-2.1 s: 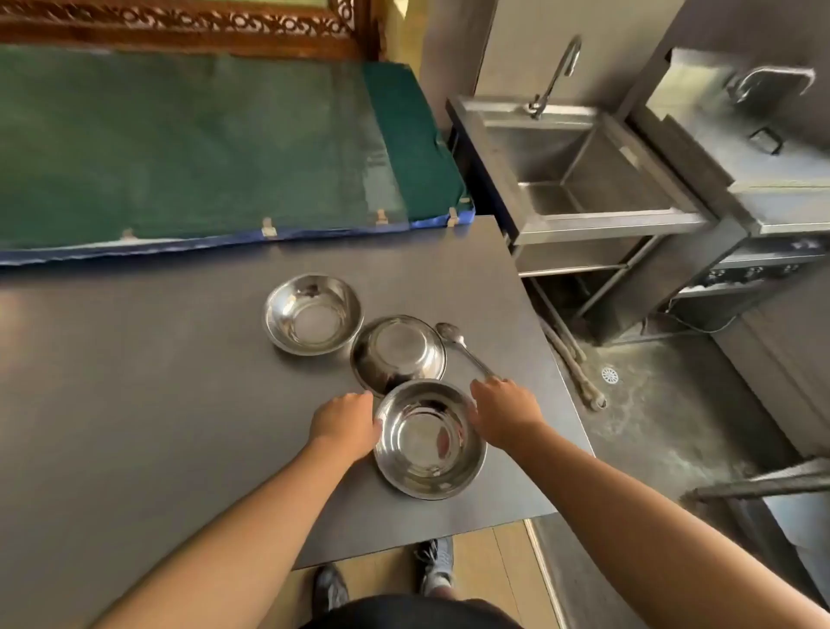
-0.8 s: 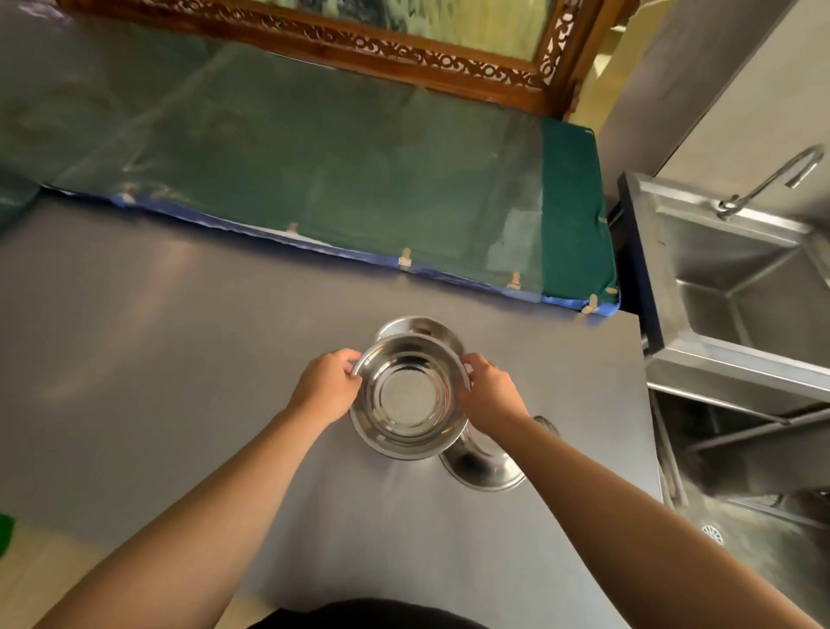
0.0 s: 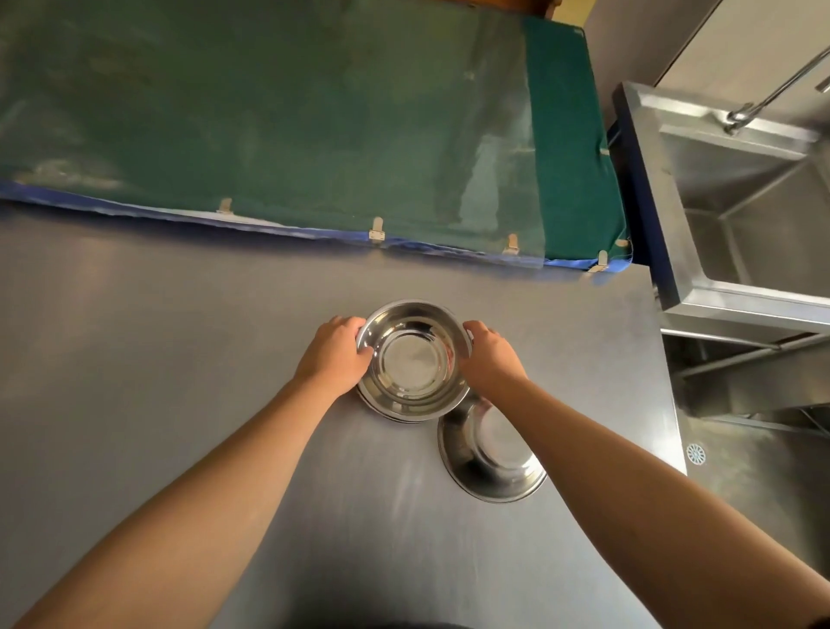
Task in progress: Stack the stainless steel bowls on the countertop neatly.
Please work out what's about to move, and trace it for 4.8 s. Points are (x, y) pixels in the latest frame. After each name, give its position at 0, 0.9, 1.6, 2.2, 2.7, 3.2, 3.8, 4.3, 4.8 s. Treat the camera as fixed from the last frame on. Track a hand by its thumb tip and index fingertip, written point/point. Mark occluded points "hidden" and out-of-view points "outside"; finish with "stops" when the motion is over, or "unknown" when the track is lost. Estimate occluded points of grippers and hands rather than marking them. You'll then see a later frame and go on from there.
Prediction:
stainless steel bowl: (493, 449) (493, 449) (486, 485) (512, 484) (565, 436) (501, 380) (416, 352) (414, 356) (411, 364)
left hand: (366, 349)/(366, 336) (442, 420)/(435, 402) (467, 454)/(429, 443) (471, 439)/(459, 451) (492, 452)/(487, 415) (433, 398)/(427, 351) (358, 349)/(359, 334) (358, 350)/(359, 338) (368, 374)/(342, 338)
right hand: (468, 355)/(464, 327) (511, 396)/(526, 378) (511, 474)/(535, 450) (562, 458)/(556, 460) (615, 465)/(634, 482) (546, 413)/(575, 372) (470, 366)/(478, 341) (467, 359)/(476, 344) (479, 381)/(482, 364)

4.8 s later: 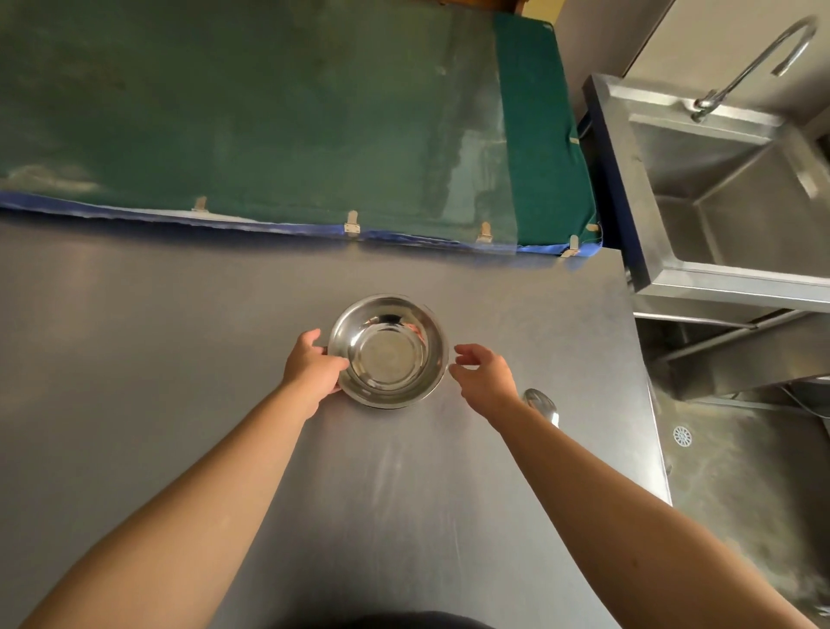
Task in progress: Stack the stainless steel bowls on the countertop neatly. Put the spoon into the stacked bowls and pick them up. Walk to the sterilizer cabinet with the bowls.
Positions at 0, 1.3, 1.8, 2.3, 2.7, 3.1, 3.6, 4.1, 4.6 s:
stainless steel bowl: (388, 351) (465, 434) (474, 449) (475, 448) (473, 450) (474, 447) (492, 470) outside hidden
metal spoon: (543, 409) (571, 456) (523, 469) (488, 476) (487, 475) (485, 476) (513, 522) outside hidden
left hand: (345, 362)/(319, 329) (423, 457)/(421, 421) (434, 469)/(436, 444) (427, 454)/(421, 417) (426, 435)/(424, 403) (421, 434)/(427, 401) (437, 454)/(448, 415) outside unknown
right hand: (454, 364)/(457, 348) (581, 479)/(578, 481) (532, 490)/(530, 493) (505, 484)/(498, 481) (520, 471)/(521, 446) (536, 478)/(546, 454) (556, 537)/(556, 503) outside unknown

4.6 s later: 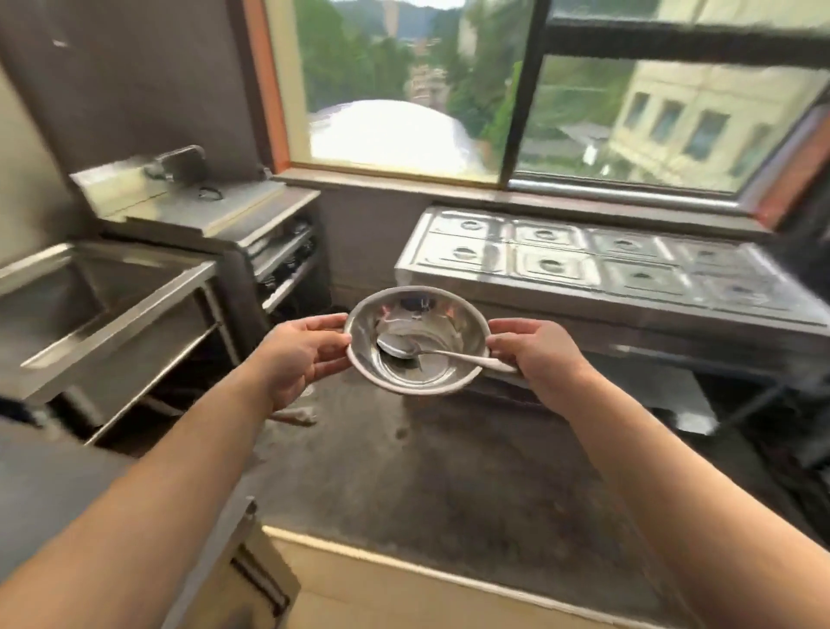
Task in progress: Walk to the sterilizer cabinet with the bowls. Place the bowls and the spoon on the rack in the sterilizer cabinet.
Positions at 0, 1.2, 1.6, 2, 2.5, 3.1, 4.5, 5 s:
stainless steel bowl: (418, 340) outside outside outside outside outside outside outside
metal spoon: (441, 353) outside outside outside outside outside outside outside
left hand: (349, 344)/(351, 325) (787, 243)/(800, 240) outside outside outside outside outside outside
right hand: (489, 346)/(484, 334) outside outside outside outside outside outside outside

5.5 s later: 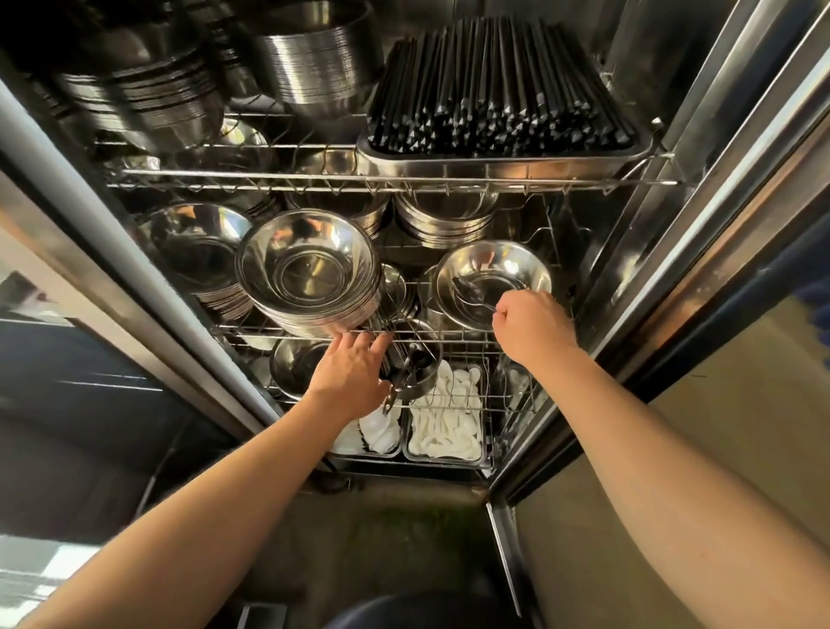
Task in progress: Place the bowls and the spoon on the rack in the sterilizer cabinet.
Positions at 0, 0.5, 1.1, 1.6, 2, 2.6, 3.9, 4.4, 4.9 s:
stainless steel bowl: (492, 284) (492, 284) (492, 284) (492, 284) (492, 284) (492, 284) (482, 286) (455, 291) (443, 293)
metal spoon: (482, 302) (428, 376) (416, 372) (417, 371) hidden hidden hidden hidden hidden
left hand: (392, 381)/(386, 326) (387, 381)/(385, 325) (360, 379)/(380, 324) (365, 381)/(380, 324) (371, 382)/(380, 325) (392, 370)/(386, 328) (467, 330)/(451, 280) (436, 334)/(423, 290) (439, 338)/(415, 288)
right hand: (503, 308)/(503, 320) (457, 387)/(452, 394) (438, 385)/(436, 388) (435, 386)/(434, 379) (427, 393)/(424, 376) (457, 364)/(456, 352) (482, 339)/(513, 290) (457, 344)/(492, 285) (445, 344)/(483, 283)

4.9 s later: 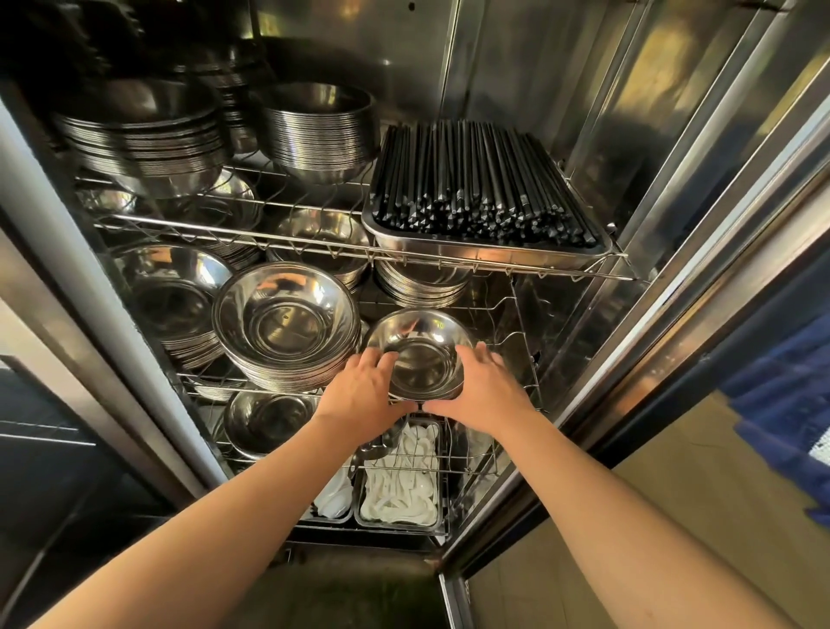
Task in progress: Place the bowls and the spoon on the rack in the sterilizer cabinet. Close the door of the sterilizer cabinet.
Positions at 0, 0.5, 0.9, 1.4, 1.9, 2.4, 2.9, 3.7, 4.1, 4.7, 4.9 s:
glass sterilizer cabinet door: (700, 454) (700, 454) (700, 454) (700, 454) outside hidden hidden hidden outside (243, 377) (250, 351)
left hand: (414, 400)/(393, 348) (411, 395)/(394, 359) (395, 395)/(389, 358) (501, 459)/(515, 450) unknown
right hand: (422, 407)/(458, 348) (417, 406)/(458, 357) (436, 399)/(460, 360) (594, 535)/(612, 533) unknown

